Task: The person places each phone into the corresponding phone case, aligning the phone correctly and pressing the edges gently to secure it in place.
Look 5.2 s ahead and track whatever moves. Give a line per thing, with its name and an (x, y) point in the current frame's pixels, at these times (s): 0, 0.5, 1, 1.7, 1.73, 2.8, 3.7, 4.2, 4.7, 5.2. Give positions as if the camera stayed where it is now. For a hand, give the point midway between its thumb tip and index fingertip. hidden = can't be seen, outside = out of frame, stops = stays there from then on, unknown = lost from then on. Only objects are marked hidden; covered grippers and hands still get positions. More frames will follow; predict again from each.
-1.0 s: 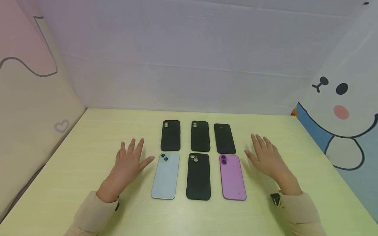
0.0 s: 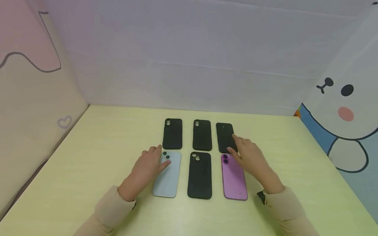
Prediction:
black phone case with diagonal camera holes: (200, 175) (200, 175) (200, 175) (200, 175) (200, 175) (200, 176) (202, 177) (203, 176) (206, 172) (207, 172)
left hand: (164, 155) (169, 162) (171, 166) (174, 169) (174, 169) (174, 167) (170, 164) (167, 161) stops
right hand: (231, 143) (215, 150) (207, 157) (203, 163) (203, 163) (203, 163) (207, 161) (211, 165) (211, 159) (212, 157)

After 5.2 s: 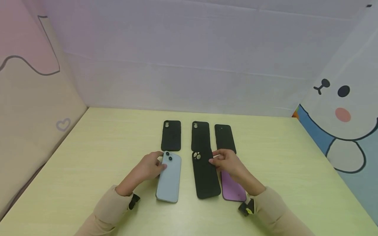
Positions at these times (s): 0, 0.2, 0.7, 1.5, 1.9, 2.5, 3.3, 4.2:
light blue phone: (169, 177) (170, 176) (171, 169) (177, 161) (180, 160) (183, 159) stops
black phone case with diagonal camera holes: (206, 174) (206, 170) (206, 165) (204, 160) (203, 160) (202, 159) (200, 157) (197, 160)
left hand: (164, 160) (164, 159) (164, 154) (169, 146) (172, 146) (176, 146) (180, 145) (184, 147)
right hand: (211, 158) (211, 155) (213, 152) (212, 148) (211, 147) (209, 146) (208, 146) (206, 148)

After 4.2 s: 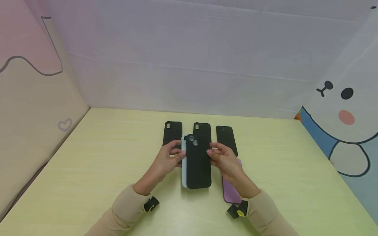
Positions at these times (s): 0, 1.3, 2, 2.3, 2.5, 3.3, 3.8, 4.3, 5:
black phone case with diagonal camera holes: (198, 161) (197, 162) (198, 162) (196, 164) (196, 164) (195, 167) (194, 169) (196, 167) (204, 148)
left hand: (185, 149) (184, 149) (187, 149) (187, 150) (187, 151) (187, 152) (188, 153) (190, 155) (184, 149)
right hand: (207, 150) (207, 150) (207, 150) (206, 151) (206, 150) (208, 149) (207, 150) (212, 149) (223, 139)

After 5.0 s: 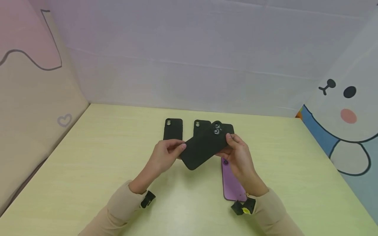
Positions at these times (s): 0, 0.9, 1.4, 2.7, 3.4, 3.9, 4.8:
black phone case with diagonal camera holes: (205, 146) (200, 149) (200, 152) (202, 156) (204, 157) (207, 155) (204, 148)
right hand: (224, 136) (217, 138) (216, 136) (218, 138) (221, 138) (224, 138) (226, 138)

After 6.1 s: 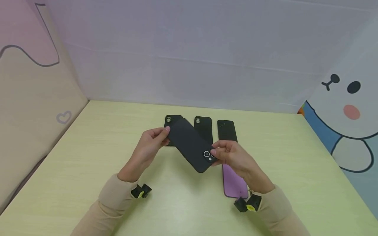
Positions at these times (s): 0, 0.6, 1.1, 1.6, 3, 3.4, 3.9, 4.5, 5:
black phone case with diagonal camera holes: (193, 145) (191, 143) (190, 147) (192, 148) (202, 146) (204, 157) (202, 156) (194, 156) (191, 152)
left hand: (170, 131) (171, 132) (170, 131) (174, 133) (191, 161) (189, 165) (185, 164) (183, 154) (186, 154)
right hand: (210, 153) (207, 151) (202, 156) (204, 155) (214, 141) (221, 137) (221, 139) (213, 145) (209, 147)

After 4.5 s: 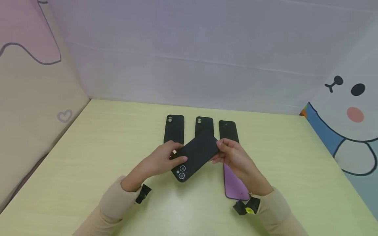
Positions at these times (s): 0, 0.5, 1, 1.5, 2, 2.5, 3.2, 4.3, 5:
black phone case with diagonal camera holes: (196, 156) (193, 152) (190, 156) (188, 160) (186, 167) (185, 172) (184, 176) stops
left hand: (184, 154) (187, 154) (185, 160) (182, 164) (180, 171) (180, 175) (180, 179) (182, 164) (175, 142)
right hand: (214, 146) (211, 147) (207, 152) (211, 153) (223, 151) (232, 155) (233, 161) (229, 166) (229, 164)

